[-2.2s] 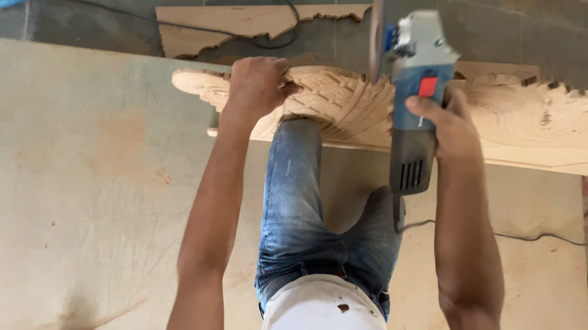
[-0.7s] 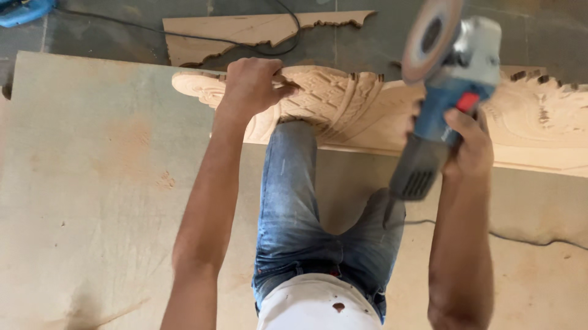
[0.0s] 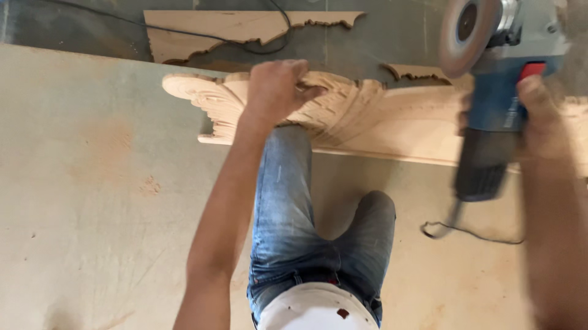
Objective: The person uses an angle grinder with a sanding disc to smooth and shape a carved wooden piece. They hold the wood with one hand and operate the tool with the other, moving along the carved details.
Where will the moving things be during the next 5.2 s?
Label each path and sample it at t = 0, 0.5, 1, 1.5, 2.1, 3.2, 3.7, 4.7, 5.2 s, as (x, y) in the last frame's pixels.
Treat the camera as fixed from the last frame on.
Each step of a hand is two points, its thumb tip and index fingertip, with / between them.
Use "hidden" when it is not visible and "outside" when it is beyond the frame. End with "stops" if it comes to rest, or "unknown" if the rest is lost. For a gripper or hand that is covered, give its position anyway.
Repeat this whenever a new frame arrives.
blue and grey angle grinder: (503, 82) (468, 53) (427, 51) (416, 51) (441, 37) (410, 52) (413, 47) (430, 48) (498, 49)
left hand: (326, 95)/(299, 83) (343, 93)/(317, 79) (345, 94)/(318, 82) (343, 94)/(317, 82) (345, 94)/(318, 81) (345, 95)/(320, 80) (344, 95)/(317, 83) stops
right hand: (515, 85)/(483, 78) (440, 65)/(453, 18) (485, 75)/(487, 34) (466, 82)/(476, 43) (479, 71)/(479, 33) (467, 75)/(466, 30) (473, 74)/(468, 24) (482, 72)/(472, 13) (490, 97)/(497, 44)

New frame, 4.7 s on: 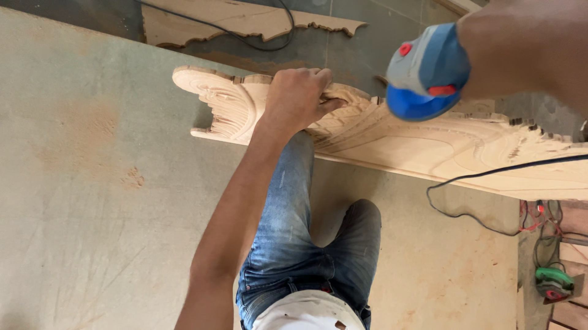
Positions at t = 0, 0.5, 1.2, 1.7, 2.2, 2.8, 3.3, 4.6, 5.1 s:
blue and grey angle grinder: (430, 68) (489, 78) (422, 131) (416, 133) (406, 125) (424, 126) (416, 125) (426, 138) (418, 136)
right hand: (476, 98)/(472, 41) (478, 120)/(487, 72) (416, 144)/(407, 119) (406, 148)/(404, 125) (393, 139)/(398, 116) (420, 138)/(410, 118) (400, 139)/(406, 120) (445, 141)/(413, 124) (412, 149)/(404, 128)

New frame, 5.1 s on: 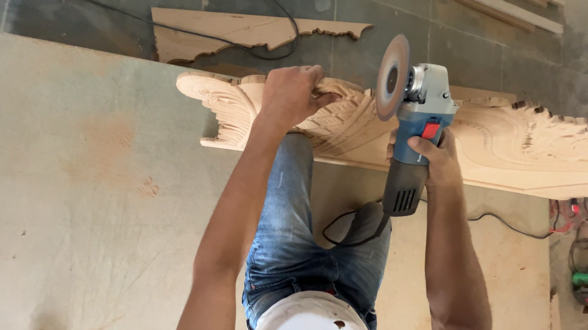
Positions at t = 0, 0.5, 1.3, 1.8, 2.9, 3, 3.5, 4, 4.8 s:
blue and grey angle grinder: (419, 128) (416, 128) (408, 123) (420, 121) (430, 117) (431, 118) (420, 117) (417, 116) (410, 113)
right hand: (412, 141)/(406, 122) (404, 139)/(404, 120) (395, 134)/(398, 116) (412, 129)/(406, 114) (451, 119)/(417, 109) (451, 118)/(417, 110) (418, 127)/(409, 109) (408, 127)/(404, 113) (399, 125)/(398, 114)

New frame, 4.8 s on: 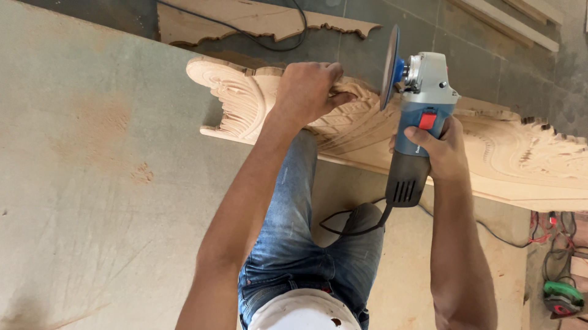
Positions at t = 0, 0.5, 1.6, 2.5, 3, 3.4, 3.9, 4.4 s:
blue and grey angle grinder: (420, 121) (432, 129) (420, 125) (453, 159) (520, 123) (469, 87) (435, 85) (431, 84)
left hand: (354, 99)/(333, 80) (354, 98)/(334, 80) (352, 99)/(331, 81) (341, 103)/(314, 89) (340, 102)/(315, 87) (342, 105)/(316, 90) stops
right hand: (409, 131)/(407, 120) (424, 139)/(420, 120) (409, 138)/(408, 121) (480, 172)/(438, 154) (490, 138)/(503, 118) (498, 123)/(502, 86) (490, 119)/(490, 66) (484, 119)/(487, 68)

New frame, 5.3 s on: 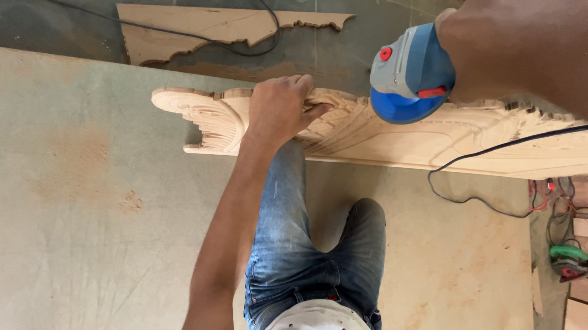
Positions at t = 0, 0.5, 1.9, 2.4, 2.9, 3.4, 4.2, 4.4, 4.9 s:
blue and grey angle grinder: (415, 70) (412, 75) (429, 75) (431, 78) (449, 81) (473, 120) (450, 132) (453, 128) (535, 110)
left hand: (331, 109)/(301, 100) (329, 108)/(301, 98) (329, 108)/(302, 94) (328, 108)/(299, 95) (326, 108)/(298, 97) (326, 106)/(295, 95) (322, 105)/(291, 95) (321, 106)/(290, 96) (340, 111)/(321, 94)
right hand: (474, 104)/(481, 67) (463, 108)/(474, 73) (477, 114)/(488, 72) (466, 119)/(491, 72) (470, 127)/(504, 78) (457, 139)/(457, 113) (488, 148)/(435, 126) (503, 134)/(440, 118) (499, 128)/(516, 90)

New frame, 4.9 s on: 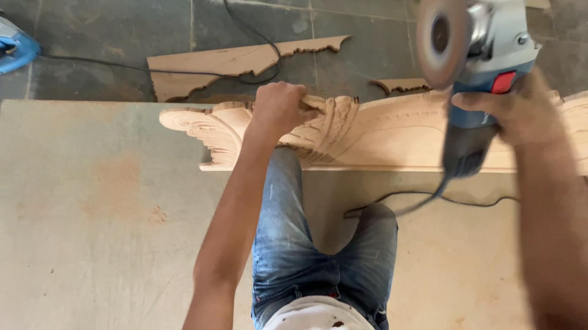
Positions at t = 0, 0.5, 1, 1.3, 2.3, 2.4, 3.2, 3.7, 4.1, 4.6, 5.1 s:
blue and grey angle grinder: (487, 78) (442, 57) (406, 59) (404, 60) (397, 62) (396, 62) (387, 59) (386, 59) (383, 59) (400, 47) (390, 57)
right hand: (452, 102)/(469, 64) (490, 79)/(497, 28) (460, 75)/(458, 23) (455, 79)/(456, 23) (456, 80)/(445, 21) (456, 80)/(447, 22) (444, 69)/(437, 20) (442, 54)/(434, 20) (445, 70)/(431, 16) (448, 67)/(435, 17) (447, 66)/(437, 20)

